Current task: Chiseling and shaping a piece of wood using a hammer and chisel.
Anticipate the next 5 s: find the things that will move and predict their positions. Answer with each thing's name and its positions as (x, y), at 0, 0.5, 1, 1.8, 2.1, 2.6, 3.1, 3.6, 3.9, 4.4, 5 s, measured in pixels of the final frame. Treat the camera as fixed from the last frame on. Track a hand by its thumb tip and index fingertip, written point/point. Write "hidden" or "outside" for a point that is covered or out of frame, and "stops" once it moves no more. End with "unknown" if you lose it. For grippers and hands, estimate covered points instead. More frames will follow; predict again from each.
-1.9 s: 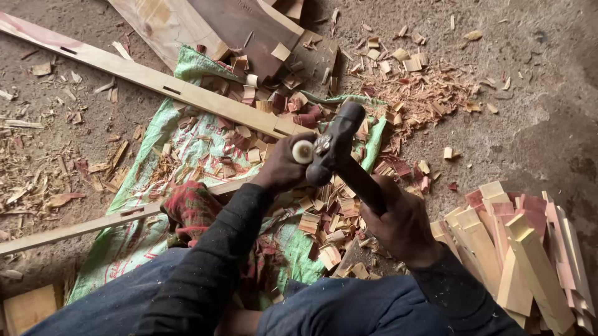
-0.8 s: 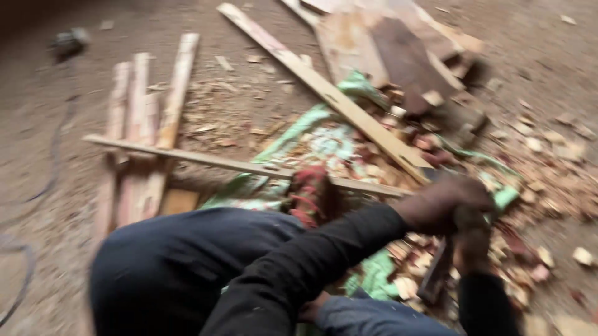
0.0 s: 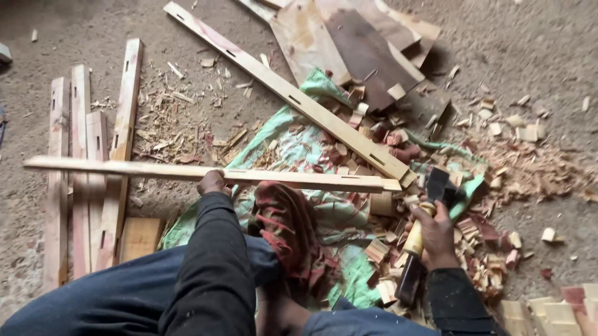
ball-peen hammer: (418, 252) (418, 252) (418, 252) (418, 252) (418, 252) (418, 252) (421, 244) (426, 247) (485, 225) (463, 221) (448, 233)
wood-handled chisel: (425, 215) (439, 219) (474, 220) (465, 220) (464, 218) (439, 222) (391, 174) (386, 173) (388, 182) (388, 185) (381, 171)
long mortised wooden rail: (220, 175) (195, 30) (239, 120) (230, 191) (236, 196) (242, 188) stops
left hand: (220, 164)/(211, 174) (197, 29)/(183, 8) (242, 114)/(235, 116) (334, 202)/(339, 179) (339, 218)/(343, 202) (346, 202)/(344, 188) (416, 186)/(414, 164) (411, 180)/(405, 171) (413, 183)/(412, 176) (408, 193)/(410, 178) (410, 167)/(402, 166)
right hand: (413, 206)/(420, 198) (431, 208)/(442, 202) (464, 210)/(476, 207) (455, 212)/(466, 206) (451, 213)/(463, 207) (434, 215)/(439, 209) (421, 232)/(426, 226) (418, 241)/(430, 230) (461, 223)/(475, 220) (429, 244)/(441, 224) (426, 234)/(437, 237)

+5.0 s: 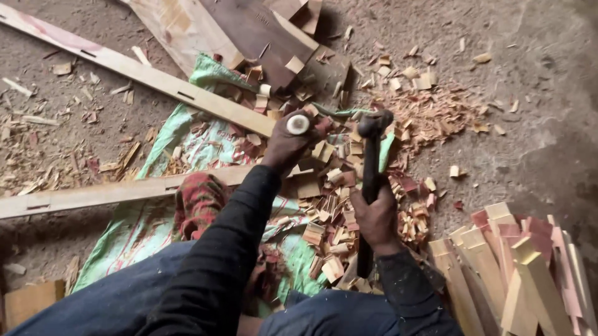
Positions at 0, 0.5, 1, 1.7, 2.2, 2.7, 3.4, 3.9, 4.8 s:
ball-peen hammer: (371, 182) (428, 167) (363, 163) (375, 176) (448, 169) (345, 173) (366, 182) (384, 168) (363, 183)
wood-handled chisel: (297, 135) (314, 137) (311, 151) (299, 131) (317, 147) (306, 153) (297, 130) (310, 138) (291, 137)
left hand: (325, 126)/(316, 126) (335, 140)/(334, 133) (329, 158)/(331, 135) (324, 128)/(317, 124) (336, 148)/(331, 141) (324, 156)/(327, 139) (323, 120)/(312, 123) (335, 137)/(329, 134) (306, 125)/(304, 126)
right hand: (351, 188)/(362, 188) (390, 190)/(404, 177) (360, 191)/(362, 180) (356, 190)/(366, 193) (389, 177)/(397, 172) (354, 195)/(361, 184) (352, 196)/(360, 194) (364, 186)/(373, 185) (348, 197)/(357, 190)

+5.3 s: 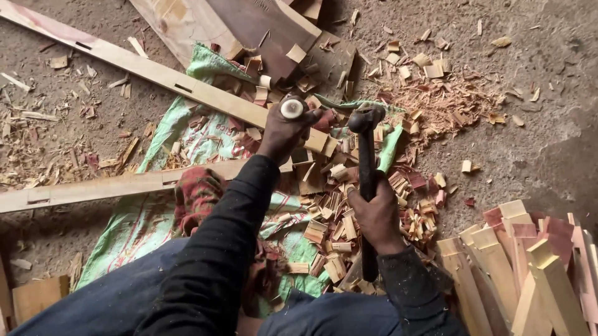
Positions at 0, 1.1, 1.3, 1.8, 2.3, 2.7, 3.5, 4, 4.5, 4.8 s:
ball-peen hammer: (367, 177) (365, 171) (365, 154) (343, 162) (336, 165) (347, 169) (380, 169) (376, 162) (349, 169) (353, 170)
wood-handled chisel: (293, 123) (296, 121) (306, 135) (306, 149) (294, 160) (311, 154) (299, 138) (298, 136) (304, 153) (300, 145)
left hand: (320, 113)/(308, 117) (319, 119)/(312, 118) (329, 133)/(325, 126) (328, 145)/(330, 128) (321, 152)/(323, 139) (326, 150)/(330, 134) (326, 132)/(324, 127) (325, 137)/(322, 132) (319, 151)/(316, 136) (315, 124)/(313, 114)
right hand: (354, 191)/(361, 190) (353, 189)/(363, 188) (356, 181)/(365, 172) (357, 180)/(358, 170) (355, 188)/(355, 178) (347, 186)/(352, 173) (364, 180)/(374, 180) (360, 181)/(370, 182) (355, 185)/(355, 173) (351, 184)/(356, 174)

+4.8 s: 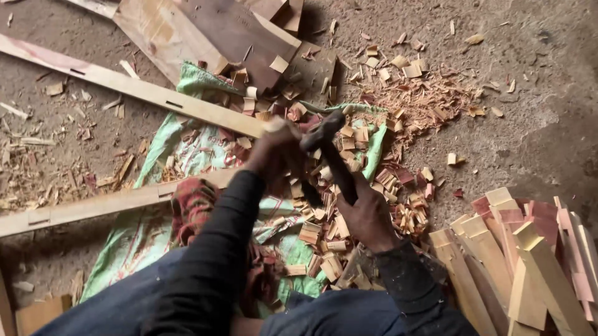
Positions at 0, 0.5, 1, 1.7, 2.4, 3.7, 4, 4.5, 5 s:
ball-peen hammer: (344, 177) (352, 177) (349, 174) (355, 176) (354, 178) (322, 167) (320, 174) (330, 181) (353, 180)
wood-handled chisel: (290, 157) (229, 173) (226, 176) (271, 141) (273, 148) (283, 163) (281, 167) (286, 159) (275, 149)
left hand: (303, 135)/(300, 126) (268, 173)/(265, 156) (265, 177)/(257, 178) (298, 135)/(287, 124) (295, 135)/(286, 139) (309, 149)/(304, 123) (306, 154)/(301, 125) (306, 157)/(307, 138) (301, 140)/(289, 144)
right hand: (342, 192)/(346, 181) (342, 191)/(348, 182) (339, 190)/(346, 186) (342, 189)/(352, 188) (342, 192)/(353, 192) (344, 189)/(345, 178) (344, 195)/(340, 178) (329, 204)/(335, 180) (338, 197)/(347, 193)

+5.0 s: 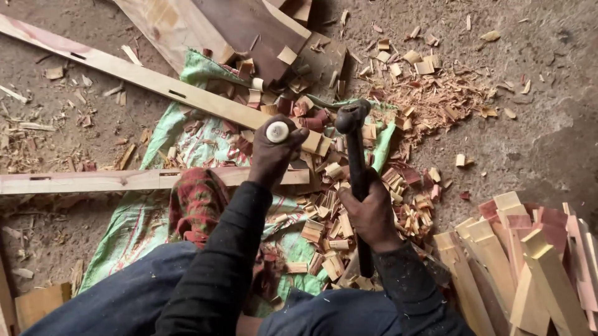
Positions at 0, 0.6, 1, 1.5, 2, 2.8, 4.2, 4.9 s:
ball-peen hammer: (358, 175) (352, 151) (323, 160) (326, 164) (349, 169) (355, 172) (362, 172) (351, 167)
wood-handled chisel: (279, 140) (288, 144) (285, 158) (286, 161) (286, 142) (219, 167) (290, 148) (294, 160)
long mortised wooden rail: (131, 180) (131, 180) (131, 180) (131, 180) (131, 180) (126, 188) (134, 193) (134, 193)
left hand: (306, 131)/(294, 136) (312, 138)/(305, 134) (313, 144)/(309, 111) (308, 154)/(307, 135) (309, 137)/(299, 136) (263, 175)/(259, 177) (317, 148)/(304, 146) (313, 166)/(307, 161)
right hand: (342, 191)/(351, 187) (346, 178)/(354, 171) (345, 186)/(351, 162) (338, 187)/(344, 163) (342, 187)/(349, 181) (344, 184)/(355, 185) (346, 183)/(352, 179) (345, 193)/(354, 185)

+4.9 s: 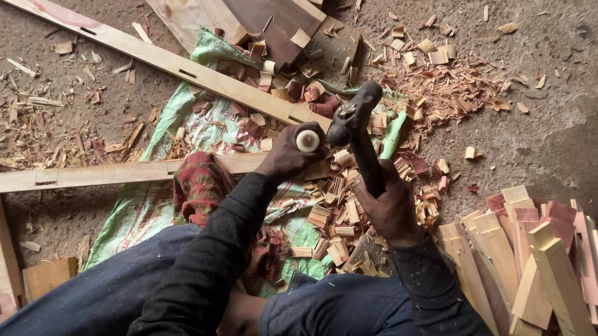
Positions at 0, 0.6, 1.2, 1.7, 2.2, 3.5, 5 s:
ball-peen hammer: (366, 157) (368, 164) (376, 162) (379, 161) (372, 165) (346, 153) (335, 128)
wood-handled chisel: (306, 147) (302, 133) (232, 147) (290, 113) (268, 144) (305, 155) (271, 147)
long mortised wooden rail: (138, 172) (138, 172) (130, 182) (121, 180) stops
left hand: (326, 154)/(319, 149) (322, 126)/(317, 124) (271, 161)/(266, 166) (304, 114)/(296, 102) (274, 126)/(266, 128) (331, 137)/(327, 129) (283, 137)/(273, 136)
right hand: (358, 183)/(367, 175) (360, 182)/(368, 169) (363, 178)/(373, 173) (364, 176)/(372, 169) (360, 177)/(369, 175) (377, 171)/(374, 168) (338, 164)/(348, 139)

